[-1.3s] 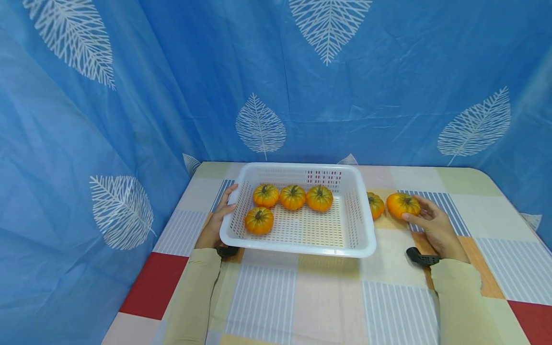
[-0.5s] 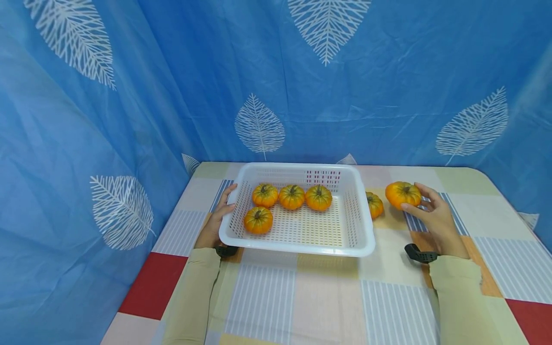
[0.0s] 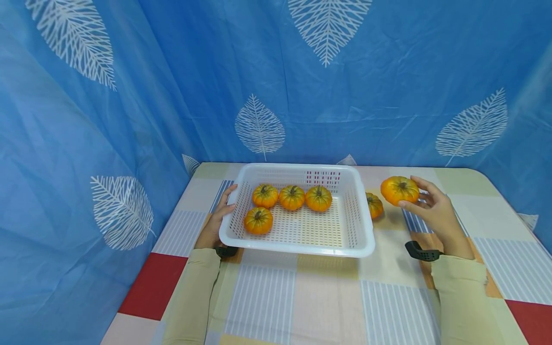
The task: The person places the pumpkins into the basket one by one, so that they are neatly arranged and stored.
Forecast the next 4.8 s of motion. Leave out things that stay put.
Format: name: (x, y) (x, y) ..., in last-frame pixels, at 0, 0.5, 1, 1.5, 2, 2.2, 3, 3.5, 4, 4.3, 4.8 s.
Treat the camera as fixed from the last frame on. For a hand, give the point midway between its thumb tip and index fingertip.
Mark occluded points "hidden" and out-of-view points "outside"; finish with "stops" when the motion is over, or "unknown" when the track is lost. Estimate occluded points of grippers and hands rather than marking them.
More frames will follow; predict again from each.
small orange pumpkin: (399, 191) (390, 191) (376, 197) (363, 204) (347, 210) (341, 212) (320, 211) (310, 214) (304, 217) (300, 218) (294, 221)
right hand: (409, 188) (400, 189) (385, 197) (371, 205) (353, 210) (346, 210) (324, 209) (314, 213) (308, 214) (303, 216) (296, 219)

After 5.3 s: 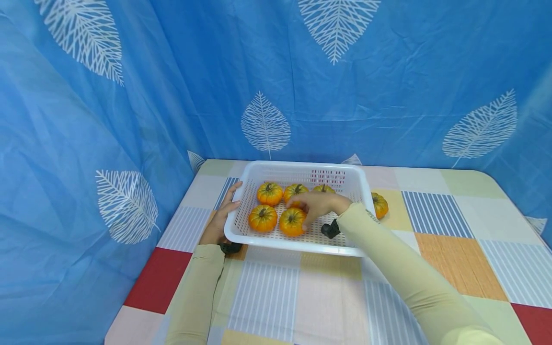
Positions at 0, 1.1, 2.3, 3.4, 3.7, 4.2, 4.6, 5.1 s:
right hand: (297, 220) (297, 213) (310, 199) (360, 192) (372, 193) (389, 188) (398, 188) (395, 193)

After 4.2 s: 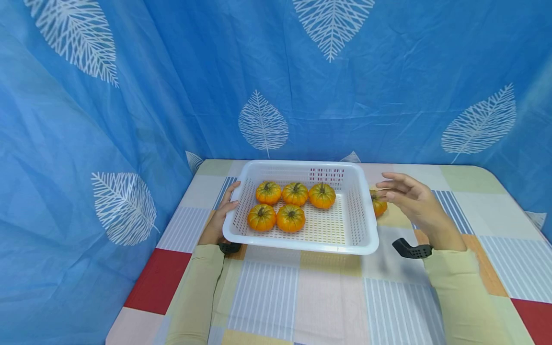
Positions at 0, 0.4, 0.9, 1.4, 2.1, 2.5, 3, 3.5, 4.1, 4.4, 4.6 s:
small orange pumpkin: (378, 204) (378, 204) (378, 204) (378, 204) (379, 203) (379, 202) (384, 198) (390, 189) (388, 187) (379, 193) (376, 196)
right hand: (387, 186) (396, 186) (393, 191) (385, 196) (382, 202) (385, 200) (393, 196) (399, 189) (396, 186) (387, 192) (383, 195)

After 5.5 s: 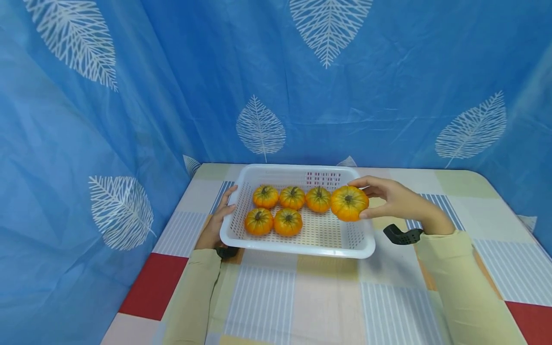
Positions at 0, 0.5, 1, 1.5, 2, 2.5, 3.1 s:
small orange pumpkin: (349, 203) (336, 206) (325, 210) (321, 214) (318, 218) (317, 222) (317, 222)
right hand: (356, 201) (342, 203) (331, 206) (325, 211) (323, 215) stops

